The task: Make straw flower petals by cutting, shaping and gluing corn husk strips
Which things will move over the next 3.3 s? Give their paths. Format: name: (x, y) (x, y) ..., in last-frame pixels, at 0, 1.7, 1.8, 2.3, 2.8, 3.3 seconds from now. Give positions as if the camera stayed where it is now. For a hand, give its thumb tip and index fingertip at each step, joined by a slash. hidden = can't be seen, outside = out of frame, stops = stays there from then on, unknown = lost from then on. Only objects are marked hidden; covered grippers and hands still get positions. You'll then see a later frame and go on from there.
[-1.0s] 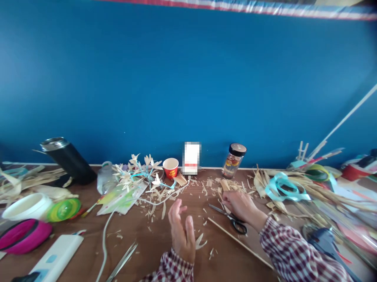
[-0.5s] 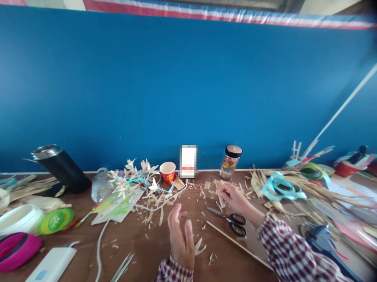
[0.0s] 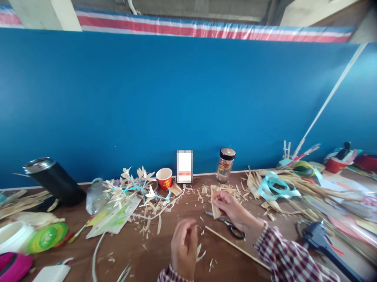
left hand: (193, 229)/(194, 221) (188, 220)/(188, 218) stops
right hand: (213, 201)/(214, 201) (258, 181)/(260, 179) (259, 181)/(261, 179) (260, 183)/(260, 185) (266, 180)/(267, 179) (267, 189)/(268, 186)

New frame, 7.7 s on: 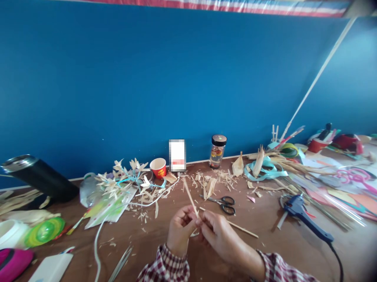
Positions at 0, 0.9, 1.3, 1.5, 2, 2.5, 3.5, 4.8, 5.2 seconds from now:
thin corn husk strip: (194, 207) (196, 206) (201, 214) (201, 215) (189, 216) (183, 207) (214, 214) (216, 223) (217, 230)
wider tapered corn husk strip: hidden (206, 225) (210, 239) (210, 239) (224, 235) (252, 159) hidden hidden hidden
left hand: (199, 219)/(194, 210) (198, 215)/(197, 212) (203, 219)/(202, 219) (204, 220)/(200, 213) (188, 210)/(186, 205) (188, 207)/(189, 207) (213, 230)/(217, 233) (211, 229)/(215, 227) (213, 229)/(219, 243)
right hand: (199, 222)/(201, 231) (204, 219)/(206, 223) (206, 220)/(204, 222) (207, 220)/(203, 222) (219, 219)/(221, 225) (253, 167)/(254, 163) (213, 218)/(208, 219) (215, 215)/(219, 230) (220, 222)/(221, 230)

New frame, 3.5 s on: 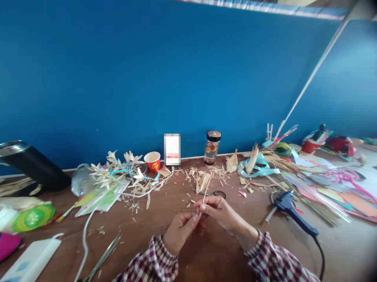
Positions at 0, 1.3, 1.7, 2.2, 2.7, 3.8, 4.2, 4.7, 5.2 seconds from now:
thin corn husk strip: (203, 204) (204, 213) (205, 220) (212, 227) (212, 225) (209, 223) (207, 216) stops
left hand: (201, 219)/(206, 223) (199, 219)/(204, 218) (201, 219)/(206, 232) (210, 230)/(215, 243) (208, 227)/(214, 238) (207, 222)/(213, 236) (202, 220)/(207, 226) (203, 225)/(210, 232) (203, 220)/(203, 233)
right hand: (201, 207)/(196, 208) (204, 206)/(207, 220) (209, 212)/(209, 220) (214, 220)/(211, 228) (214, 218)/(212, 222) (209, 220)/(210, 230) (212, 211)/(213, 213) (203, 217)/(217, 229) (207, 216)/(211, 230)

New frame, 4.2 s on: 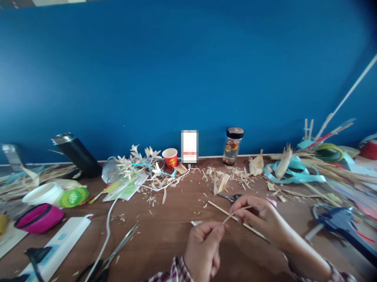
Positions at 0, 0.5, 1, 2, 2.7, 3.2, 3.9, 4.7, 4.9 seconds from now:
thin corn husk strip: (227, 219) (227, 222) (228, 222) (222, 219) (222, 215) (223, 213) (219, 217) (216, 216) (217, 216)
left hand: (221, 222)/(226, 230) (222, 228)/(230, 238) (222, 222)/(222, 238) (223, 225)/(219, 220) (218, 218)/(218, 223) (217, 217)/(218, 224) (215, 229)/(222, 226) (216, 223)/(214, 216) (217, 222)/(218, 224)
right hand: (234, 214)/(234, 217) (222, 219)/(240, 237) (227, 218)/(232, 236) (235, 217)/(226, 217) (240, 211)/(229, 210) (242, 206)/(232, 206) (219, 220)/(217, 224) (221, 212)/(221, 225) (220, 213)/(221, 228)

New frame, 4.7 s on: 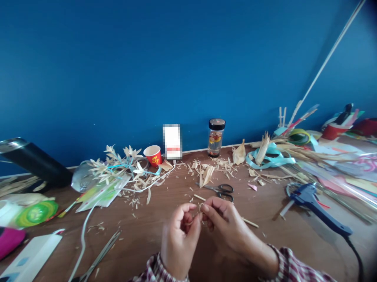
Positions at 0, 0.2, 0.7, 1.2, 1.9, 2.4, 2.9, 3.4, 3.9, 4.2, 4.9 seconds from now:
thin corn husk strip: (200, 210) (200, 210) (196, 210) (188, 202) (197, 208) (202, 207) (211, 215) (210, 214) (211, 213) (215, 211) (220, 212)
left hand: (199, 217)/(198, 211) (200, 216)/(202, 217) (194, 209)/(193, 215) (187, 201)/(181, 211) (195, 211)/(195, 218) (198, 215)/(199, 224) (208, 224)/(206, 233) (209, 219)/(207, 225) (209, 218)/(209, 216) (209, 219)/(211, 213) (204, 217)/(212, 216)
right hand: (203, 206)/(204, 218) (202, 207)/(204, 221) (205, 213)/(207, 218) (200, 212)/(198, 209) (200, 215)/(203, 214) (203, 210)/(198, 211) (210, 196)/(208, 205) (214, 192)/(214, 198) (218, 189)/(217, 196) (222, 185)/(221, 191) (225, 183)/(225, 190)

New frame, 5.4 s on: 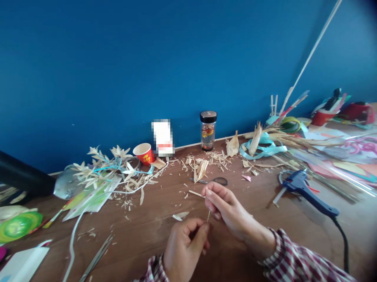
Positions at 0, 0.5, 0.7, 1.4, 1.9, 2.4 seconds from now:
thin corn husk strip: (209, 215) (212, 217) (206, 210) (194, 211) (195, 203) (195, 204)
left hand: (209, 223)/(213, 240) (212, 228)/(212, 248) (206, 219)/(208, 232) (191, 204)/(201, 214) (192, 208)/(192, 211) (192, 209)/(194, 212)
right hand: (207, 190)/(206, 196) (210, 192)/(209, 187) (212, 186)/(209, 180) (204, 202)/(197, 206) (205, 202)/(198, 199) (208, 200)/(201, 202)

